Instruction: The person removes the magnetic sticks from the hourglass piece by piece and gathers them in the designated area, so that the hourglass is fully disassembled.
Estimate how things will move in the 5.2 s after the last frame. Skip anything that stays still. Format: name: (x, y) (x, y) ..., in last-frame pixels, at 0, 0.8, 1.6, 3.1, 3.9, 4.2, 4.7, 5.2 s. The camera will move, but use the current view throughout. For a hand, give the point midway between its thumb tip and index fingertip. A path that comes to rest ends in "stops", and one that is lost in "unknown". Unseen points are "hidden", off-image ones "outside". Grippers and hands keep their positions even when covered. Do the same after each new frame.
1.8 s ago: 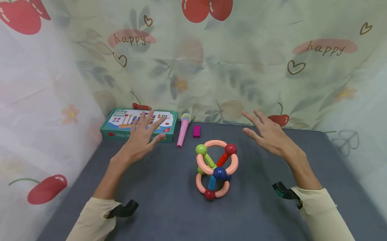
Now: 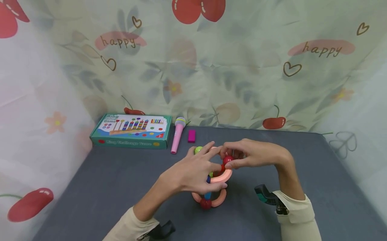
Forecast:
red magnetic ball: (228, 161) (230, 163) (230, 165) (232, 165) (243, 153) (258, 135) (258, 134) (253, 131)
left hand: (221, 180) (218, 182) (228, 182) (225, 181) (228, 179) stops
right hand: (224, 163) (225, 163) (226, 165) (227, 165) (240, 150) (252, 135) (254, 134) (251, 131)

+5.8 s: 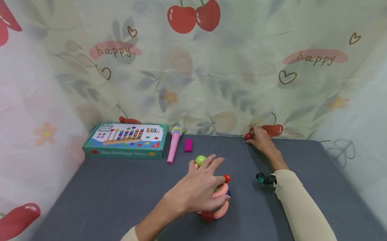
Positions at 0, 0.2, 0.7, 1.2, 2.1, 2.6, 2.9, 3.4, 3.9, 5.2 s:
red magnetic stick: (226, 179) (226, 179) (226, 179) (224, 179) (226, 179) (242, 166) (255, 170) (253, 156) (244, 155) (245, 156)
pink curved magnetic stick: (222, 191) (222, 191) (222, 191) (214, 193) hidden hidden hidden hidden hidden (213, 197)
left hand: (227, 190) (227, 189) (223, 190) (215, 195) (216, 198) (216, 198) (216, 197) (217, 197) (217, 196) (228, 180)
right hand: (246, 135) (247, 135) (228, 162) (217, 181) (219, 183) (234, 170) (249, 170) (249, 157) (240, 154) (216, 167)

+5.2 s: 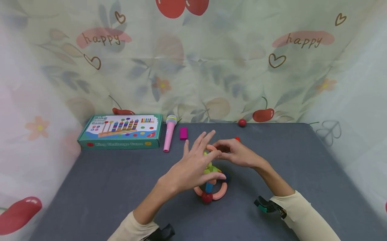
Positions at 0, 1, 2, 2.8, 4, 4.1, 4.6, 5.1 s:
pink curved magnetic stick: (211, 147) (215, 142) (247, 156) (245, 160) stops
pink curved magnetic stick: (212, 181) (212, 181) (212, 181) (212, 181) (221, 180) (224, 181) (251, 147) (251, 159)
left hand: (223, 163) (206, 144) stops
right hand: (211, 153) (213, 150) (243, 162) (233, 166) (225, 187) (227, 184) (248, 154) (251, 160)

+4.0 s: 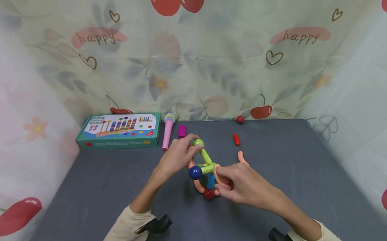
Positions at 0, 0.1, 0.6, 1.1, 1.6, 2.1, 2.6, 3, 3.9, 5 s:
pink curved magnetic stick: (218, 179) (221, 180) (248, 146) (249, 156) (247, 157) (245, 159) (245, 164) stops
pink curved magnetic stick: (191, 162) (191, 162) (191, 162) (191, 162) (192, 162) (191, 162) (193, 159) (197, 151) stops
green magnetic ball: (198, 144) (198, 144) (198, 144) (199, 144) (199, 144) (199, 144) (206, 143) (208, 143) (223, 125) (248, 118)
right hand: (223, 185) (225, 182) (246, 152) (249, 158) (245, 158) (242, 160) (208, 142) (204, 145) (220, 125) (248, 119)

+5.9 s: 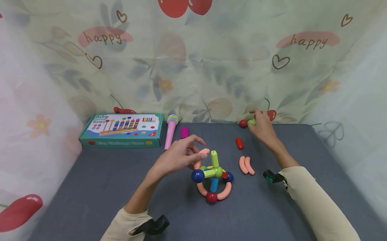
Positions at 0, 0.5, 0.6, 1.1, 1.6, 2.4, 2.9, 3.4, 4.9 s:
pink curved magnetic stick: (200, 157) (200, 157) (200, 155) (202, 152) (221, 132) (259, 159) (254, 165) stops
lime green magnetic stick: (215, 159) (215, 159) (215, 159) (215, 159) (215, 159) (215, 159) (215, 159) (215, 159) (236, 132)
dark blue magnetic ball: (198, 176) (198, 176) (198, 176) (199, 170) (199, 168) (202, 167) (202, 167) (201, 168) (208, 168)
left hand: (206, 150) (201, 150) (200, 150) (203, 173) (205, 166) (205, 170) (205, 170) (206, 171) (219, 170)
right hand: (247, 118) (203, 151) (202, 151) (204, 146) (225, 132) (258, 162) (253, 168) (238, 158) (233, 134)

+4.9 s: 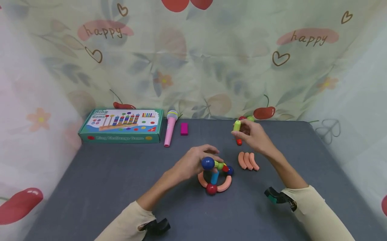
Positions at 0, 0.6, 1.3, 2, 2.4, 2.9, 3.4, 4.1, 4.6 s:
magnetic hourglass structure: (215, 176) (210, 172) (205, 170) stops
lime green magnetic stick: (236, 127) (244, 136) stops
dark blue magnetic ball: (208, 163) (215, 161) (221, 157) (224, 158) (236, 142) (263, 113) (258, 119) stops
left hand: (218, 165) (213, 158) (213, 158) (213, 159) (213, 160) (211, 159) (211, 160) (208, 157) (209, 157)
right hand: (232, 130) (242, 136) (225, 144) (216, 162) (226, 144) (255, 115) (256, 120) (263, 121) (219, 148)

